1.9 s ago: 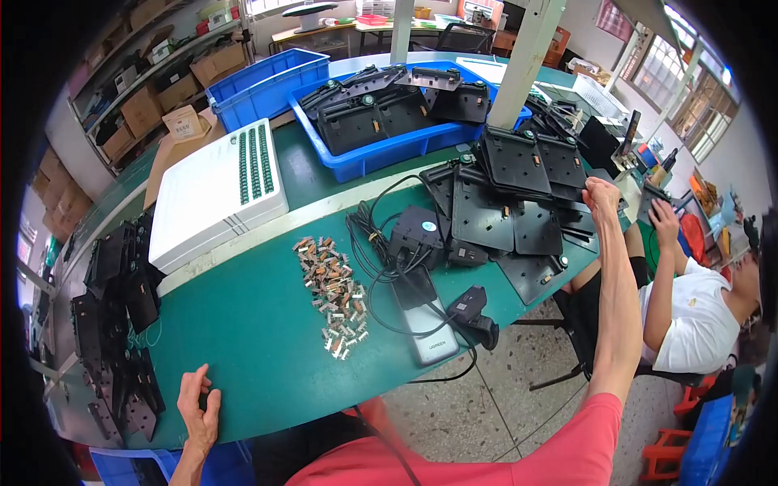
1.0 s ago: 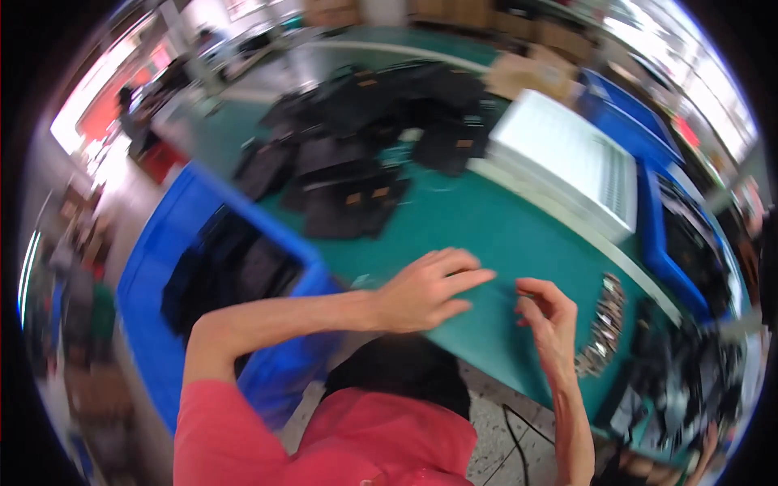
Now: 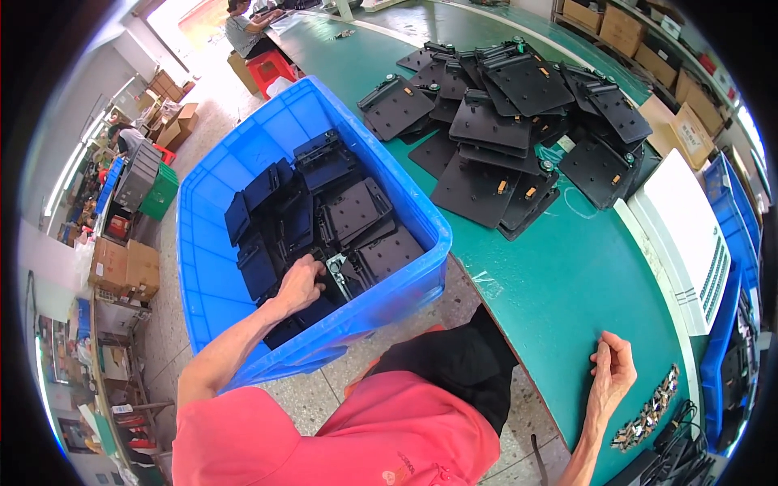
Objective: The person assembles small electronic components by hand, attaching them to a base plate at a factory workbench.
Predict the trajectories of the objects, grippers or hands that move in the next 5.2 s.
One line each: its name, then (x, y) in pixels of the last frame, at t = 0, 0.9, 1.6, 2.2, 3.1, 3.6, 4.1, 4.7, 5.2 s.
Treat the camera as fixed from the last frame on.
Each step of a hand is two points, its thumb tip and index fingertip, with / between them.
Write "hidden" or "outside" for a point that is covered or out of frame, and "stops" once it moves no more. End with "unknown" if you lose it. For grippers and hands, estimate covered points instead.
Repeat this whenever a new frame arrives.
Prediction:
black base plate: (304, 309) (543, 207) (655, 325) (615, 332) (598, 341) (599, 343) (602, 335) (604, 328) (595, 342)
small round green component: hidden hidden hidden hidden hidden (711, 232) (728, 220) (648, 328) (631, 334)
left hand: (319, 288)/(320, 275) (505, 191)/(515, 176) (621, 279)/(618, 264) (586, 343)/(614, 323) (571, 363)/(601, 335) (570, 363)/(602, 334) (573, 356)/(606, 330) (585, 346)/(611, 321) (574, 360)/(601, 334)
right hand: (604, 343)/(602, 337) (596, 350)/(617, 312) (658, 357)/(668, 345) (588, 390)/(605, 365) (711, 235)/(710, 229) (713, 234)/(713, 228) (730, 222)/(730, 220) (650, 331)/(655, 318) (627, 340)/(636, 329)

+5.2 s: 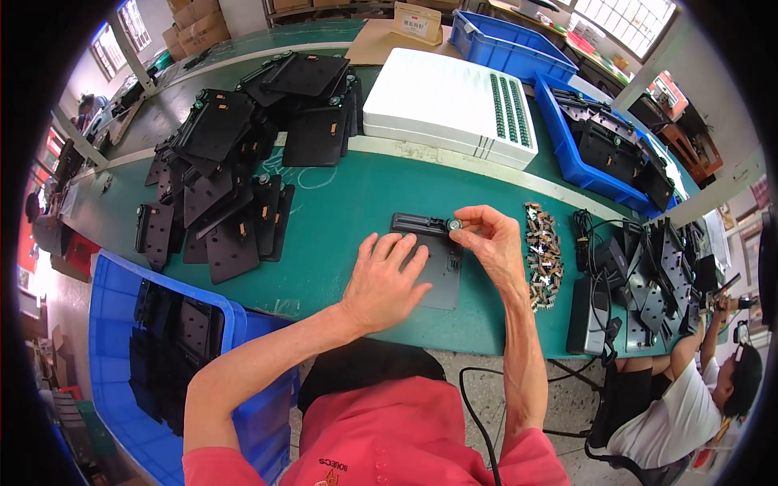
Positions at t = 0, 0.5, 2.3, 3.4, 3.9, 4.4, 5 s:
right hand: (453, 234)/(455, 217) (452, 232)/(461, 220) (458, 230)/(458, 217) (457, 229)/(457, 219) (459, 229)/(455, 217) (467, 230)/(460, 214) (471, 230)/(469, 207)

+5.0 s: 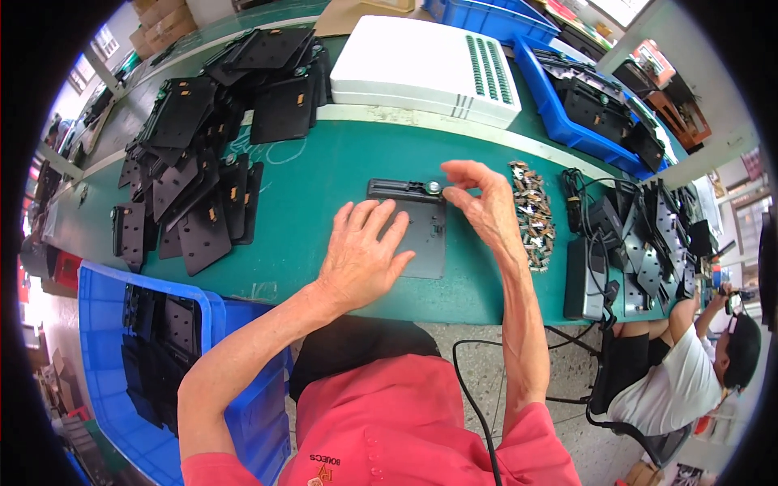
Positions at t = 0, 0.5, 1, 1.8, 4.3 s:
small copper and silver component: hidden hidden (504, 211) (450, 238) (438, 229)
right hand: (454, 193)/(451, 169) (520, 222)/(518, 212) (508, 214)/(508, 207) (457, 242)/(450, 228) (443, 235)/(440, 225)

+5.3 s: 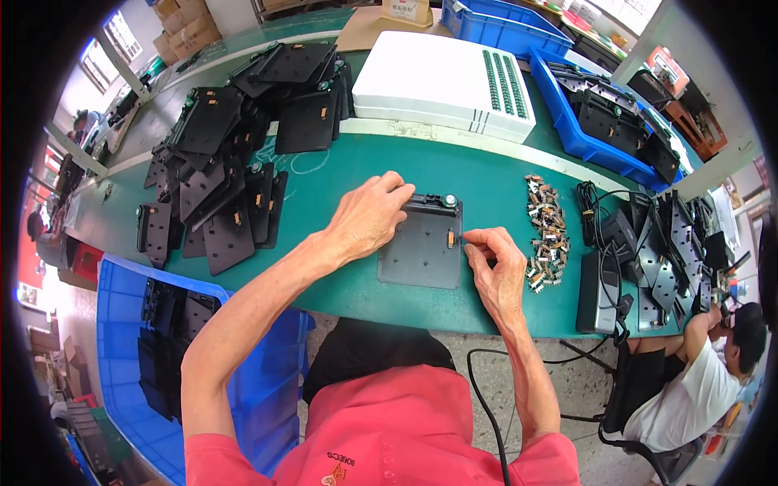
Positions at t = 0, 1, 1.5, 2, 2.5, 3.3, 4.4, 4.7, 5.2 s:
black base plate: (421, 242) (150, 329) (145, 329) (326, 88) (500, 210) (706, 268) (688, 254) hidden hidden
small round green component: (449, 200) (122, 300) (118, 295) (340, 34) (542, 157) (718, 254) hidden hidden hidden
small copper and silver component: (451, 239) (144, 309) (137, 306) (348, 66) (534, 198) (716, 275) (697, 253) hidden hidden
left hand: (396, 213)/(408, 187) (128, 338)/(124, 327) (125, 335)/(120, 324) (280, 71)/(285, 58) (477, 163)/(487, 150) (470, 243)/(480, 219) (470, 252)/(479, 232) (488, 249)/(496, 226) (231, 258)/(220, 228)
right hand: (471, 249)/(471, 238) (487, 244)/(485, 236) (487, 244)/(483, 236) (467, 251)/(464, 243) (536, 254)/(531, 228) (709, 296)/(707, 295) (696, 280)/(699, 281) (702, 250)/(704, 238) (438, 225)/(433, 220)

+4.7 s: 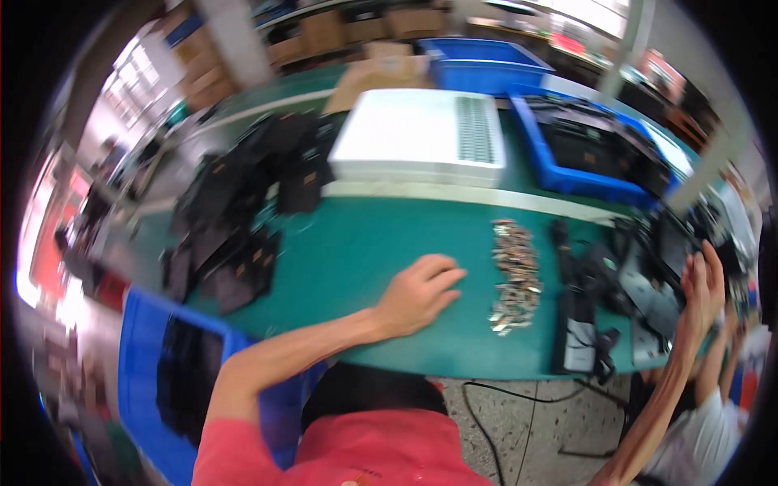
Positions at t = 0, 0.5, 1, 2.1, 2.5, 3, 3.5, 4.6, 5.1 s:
black base plate: hidden hidden hidden (179, 404) (264, 299) (379, 269) (391, 267) (396, 278) (396, 277)
left hand: (451, 299)/(456, 277) (226, 310)/(216, 287) (253, 433)/(229, 408) (166, 423)/(168, 417) (231, 288)/(241, 270) (367, 235)/(372, 222) (392, 245)/(395, 225) (397, 256)/(403, 236) (397, 256)/(403, 236)
right hand: (696, 261)/(698, 246) (402, 280)/(399, 275) (408, 280)/(403, 274) (396, 289)/(390, 282) (387, 296)/(386, 267) (402, 280)/(403, 258) (415, 279)/(427, 267) (466, 168)/(478, 162) (468, 166)/(479, 164)

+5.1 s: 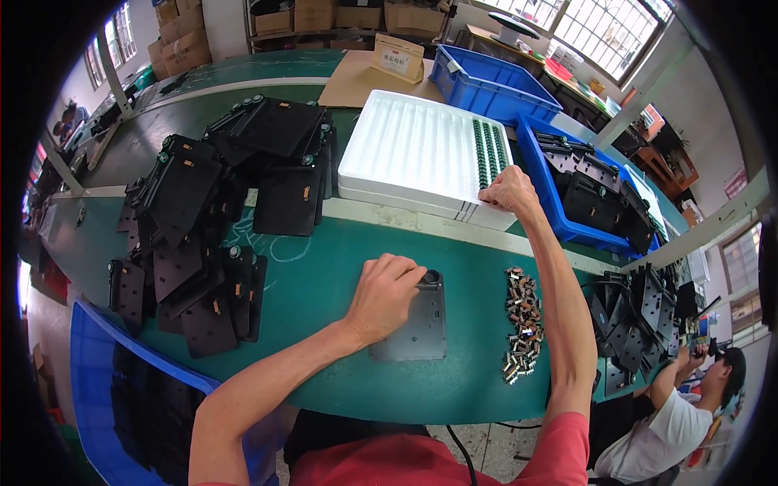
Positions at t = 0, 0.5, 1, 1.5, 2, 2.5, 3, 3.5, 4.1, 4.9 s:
black base plate: (410, 316) hidden hidden hidden (408, 317) (410, 314) (397, 332) (407, 338) (406, 340) hidden
small round green component: hidden hidden hidden (486, 195) (493, 181) (444, 225) (440, 295) (430, 293) (422, 295) (422, 295)
right hand: (483, 199)/(493, 198) (488, 197)/(488, 196) (490, 195)/(492, 194) (492, 193)/(493, 196) (495, 182)/(497, 187) (453, 219)/(449, 222) (449, 292)/(440, 284) (434, 296)/(433, 287) (426, 303)/(430, 291) (433, 302)/(433, 294)

